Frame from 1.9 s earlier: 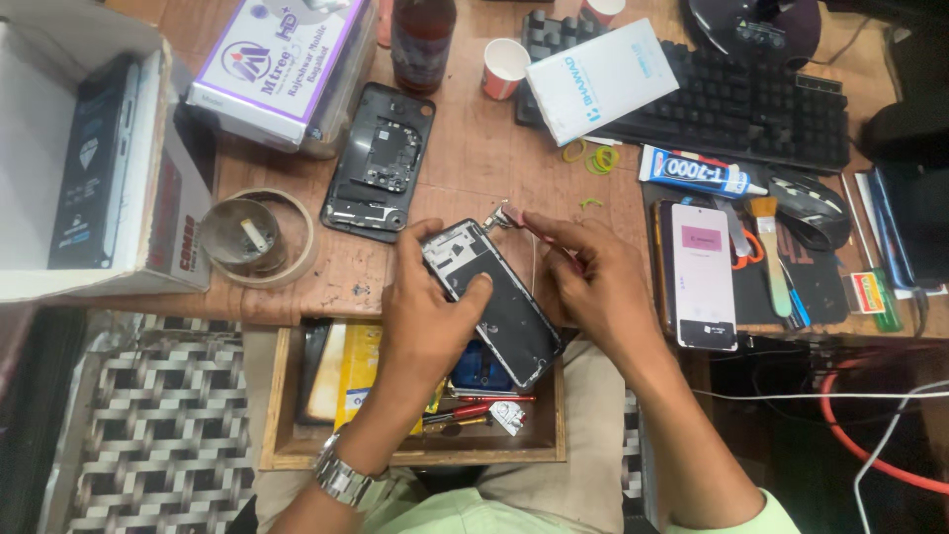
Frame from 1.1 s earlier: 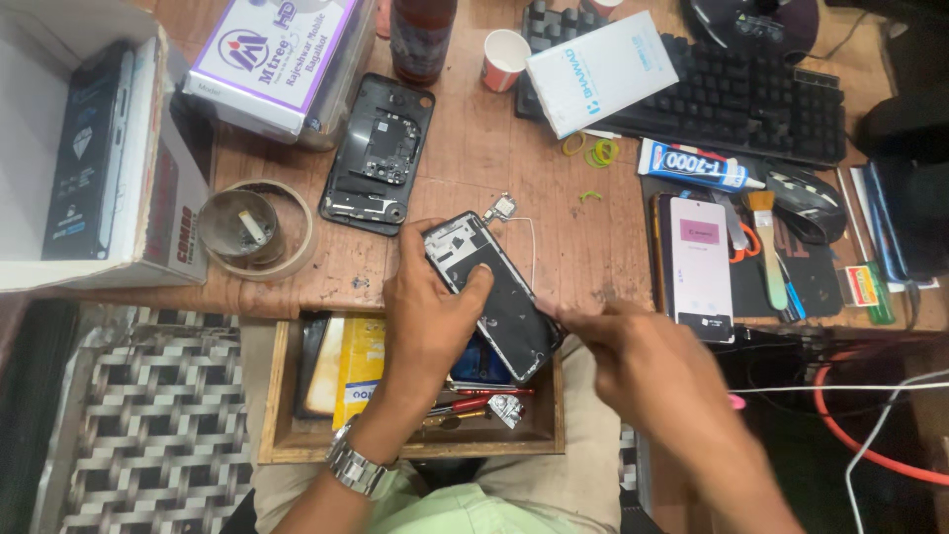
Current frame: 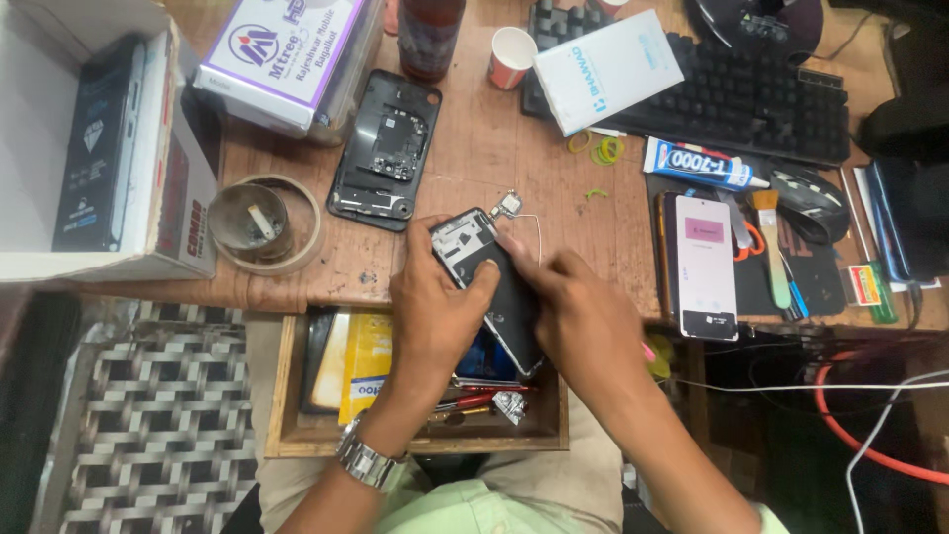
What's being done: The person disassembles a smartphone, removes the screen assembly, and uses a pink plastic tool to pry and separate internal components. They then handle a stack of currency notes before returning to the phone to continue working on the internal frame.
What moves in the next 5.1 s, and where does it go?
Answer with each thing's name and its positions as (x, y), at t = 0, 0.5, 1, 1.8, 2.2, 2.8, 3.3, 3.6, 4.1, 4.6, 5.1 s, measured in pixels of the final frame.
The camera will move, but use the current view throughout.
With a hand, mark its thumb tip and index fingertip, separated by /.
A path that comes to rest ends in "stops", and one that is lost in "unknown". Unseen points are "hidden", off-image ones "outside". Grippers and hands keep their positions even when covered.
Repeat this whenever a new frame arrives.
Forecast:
pink toothbrush: (512, 243) (508, 214) (584, 291) (529, 234) (602, 344) (552, 295) (503, 226) (586, 314) (490, 215) (553, 296) (495, 222)
right hand: (547, 297)/(505, 244) (541, 257)/(499, 201) (626, 347)/(588, 275) (577, 293)/(537, 234) (660, 400)/(592, 332) (598, 345)/(544, 282) (550, 295)/(506, 240) (650, 366)/(593, 301) (523, 244)/(491, 215) (599, 338)/(554, 290) (535, 257)/(489, 210)

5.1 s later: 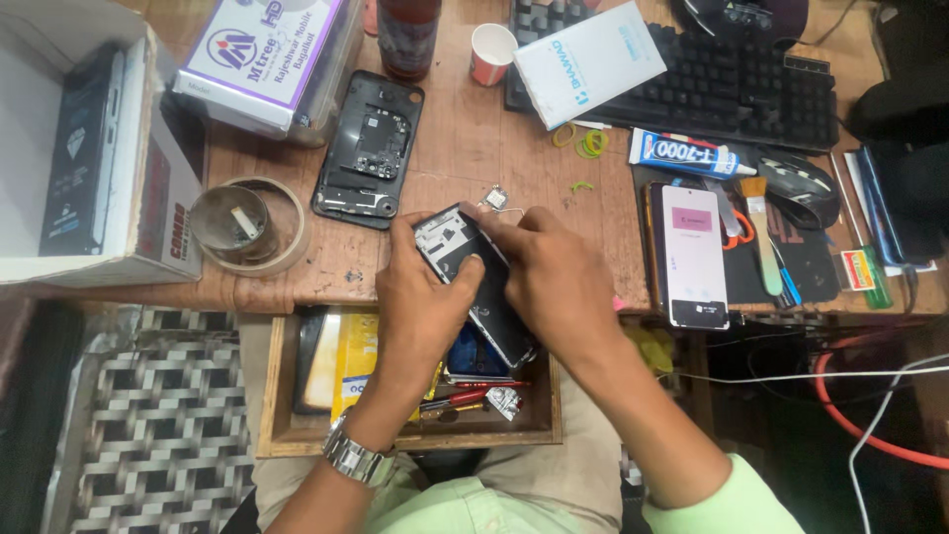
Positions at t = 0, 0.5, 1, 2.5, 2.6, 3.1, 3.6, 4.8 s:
pink toothbrush: (476, 215) (493, 216) (489, 204) (513, 257) (489, 220) (544, 296) (482, 227) (559, 313)
right hand: (517, 249)/(470, 203) (528, 251)/(486, 208) (528, 255)/(490, 206) (547, 304)/(507, 255) (531, 279)/(490, 227) (590, 331)/(528, 271) (519, 262)/(487, 235) (593, 352)/(566, 309)

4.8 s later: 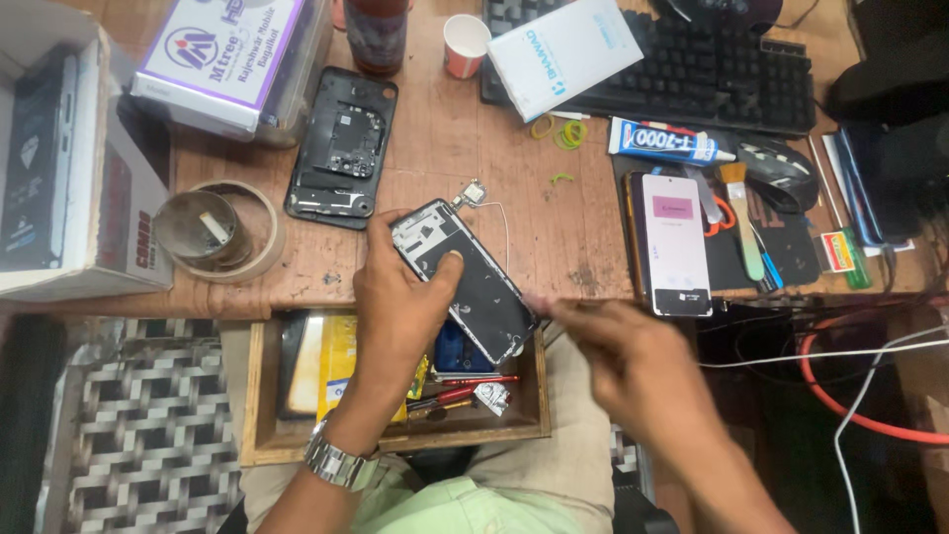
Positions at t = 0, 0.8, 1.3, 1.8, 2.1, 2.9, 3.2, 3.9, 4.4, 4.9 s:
pink toothbrush: (543, 307) (551, 275) (551, 268) (575, 291) (552, 315) (518, 285) (558, 264) (540, 298) (489, 231) (555, 316)
right hand: (578, 344)/(550, 302) (599, 332)/(551, 276) (599, 332)/(549, 275) (609, 347)/(578, 302) (593, 347)/(566, 311) (558, 329)/(528, 291) (590, 304)/(558, 263) (588, 351)/(541, 298) (535, 285)/(485, 226) (602, 359)/(551, 308)

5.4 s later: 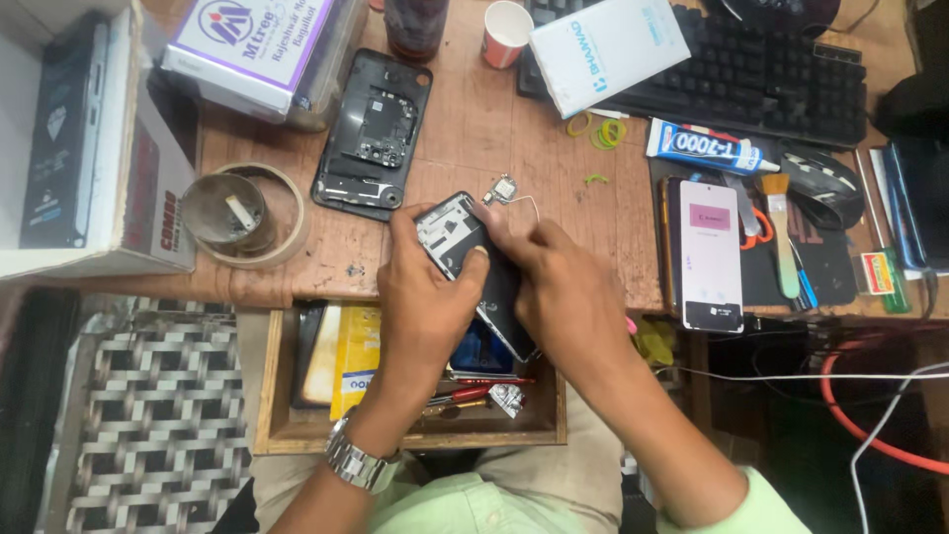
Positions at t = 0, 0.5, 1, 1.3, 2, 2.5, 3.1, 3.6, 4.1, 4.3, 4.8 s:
pink toothbrush: (486, 217) (506, 221) (578, 244) (476, 205) (503, 231) (520, 251) (524, 255) (509, 221) (478, 202) (511, 233) (479, 202)
right hand: (534, 269)/(487, 217) (552, 267)/(502, 212) (629, 323)/(572, 253) (518, 246)/(472, 201) (546, 271)/(495, 223) (550, 280)/(508, 240) (546, 287)/(506, 246) (546, 270)/(503, 225) (506, 239)/(474, 200) (549, 286)/(503, 233) (509, 245)/(479, 205)

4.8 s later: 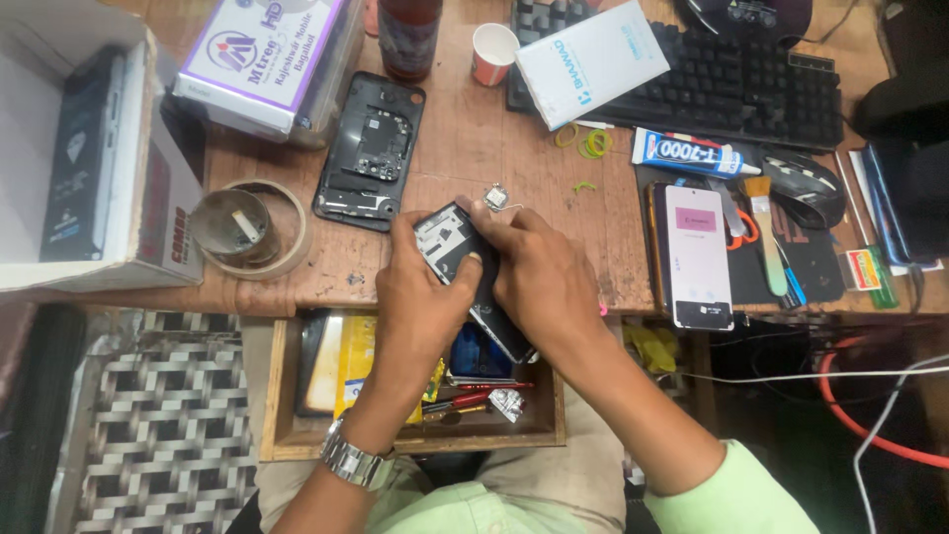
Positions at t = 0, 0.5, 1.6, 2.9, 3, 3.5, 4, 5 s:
pink toothbrush: (470, 208) (484, 205) (506, 256) (506, 226) (474, 215) (546, 252) (577, 318) (536, 272)
right hand: (501, 249)/(471, 211) (528, 254)/(483, 201) (547, 286)/(499, 237) (539, 268)/(495, 219) (515, 253)/(473, 215) (591, 296)/(543, 244) (630, 359)/(567, 294) (561, 318)/(523, 265)

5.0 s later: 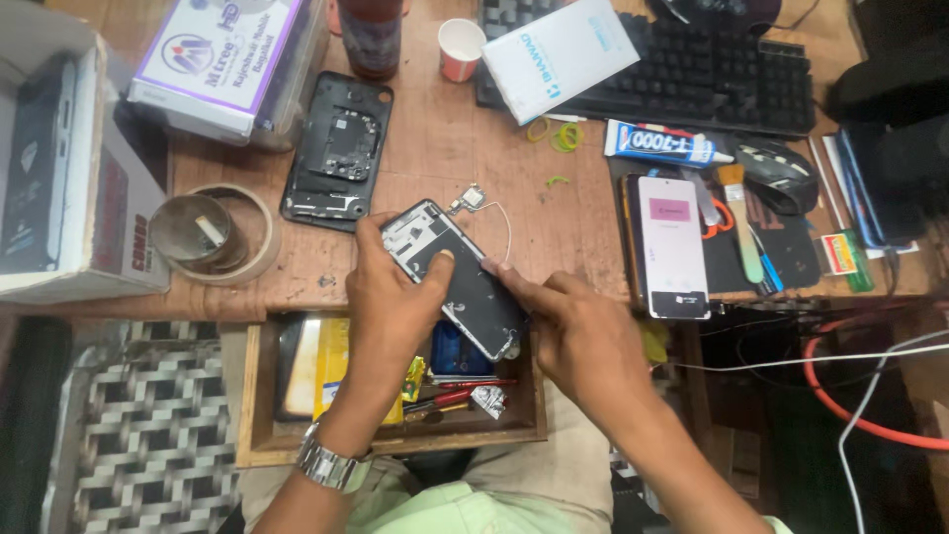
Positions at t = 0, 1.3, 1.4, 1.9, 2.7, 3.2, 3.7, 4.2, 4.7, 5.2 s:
opened smartphone frame: (455, 279) (456, 278) (458, 280) (455, 280) (440, 277) (469, 231) (462, 262) (462, 250) (470, 250) (472, 252)
pink toothbrush: (497, 270) (547, 305) (573, 278) (539, 195) (566, 215) (584, 229) stops
left hand: (442, 256)/(401, 225) (443, 255)/(403, 224) (443, 255)/(400, 224) (441, 258)/(401, 221) (433, 258)/(399, 201) (465, 249)/(455, 214) (445, 290)/(468, 290) (431, 282)/(471, 272) (452, 291)/(484, 265) (442, 301)/(486, 267)
right hand: (538, 315)/(497, 263) (587, 341)/(558, 300) (595, 323)/(577, 278) (558, 226)/(539, 184) (474, 217)/(489, 198) (565, 202)/(578, 181) (594, 230)/(601, 205) (535, 320)/(533, 305) (534, 333)/(531, 314) (542, 337)/(539, 317)

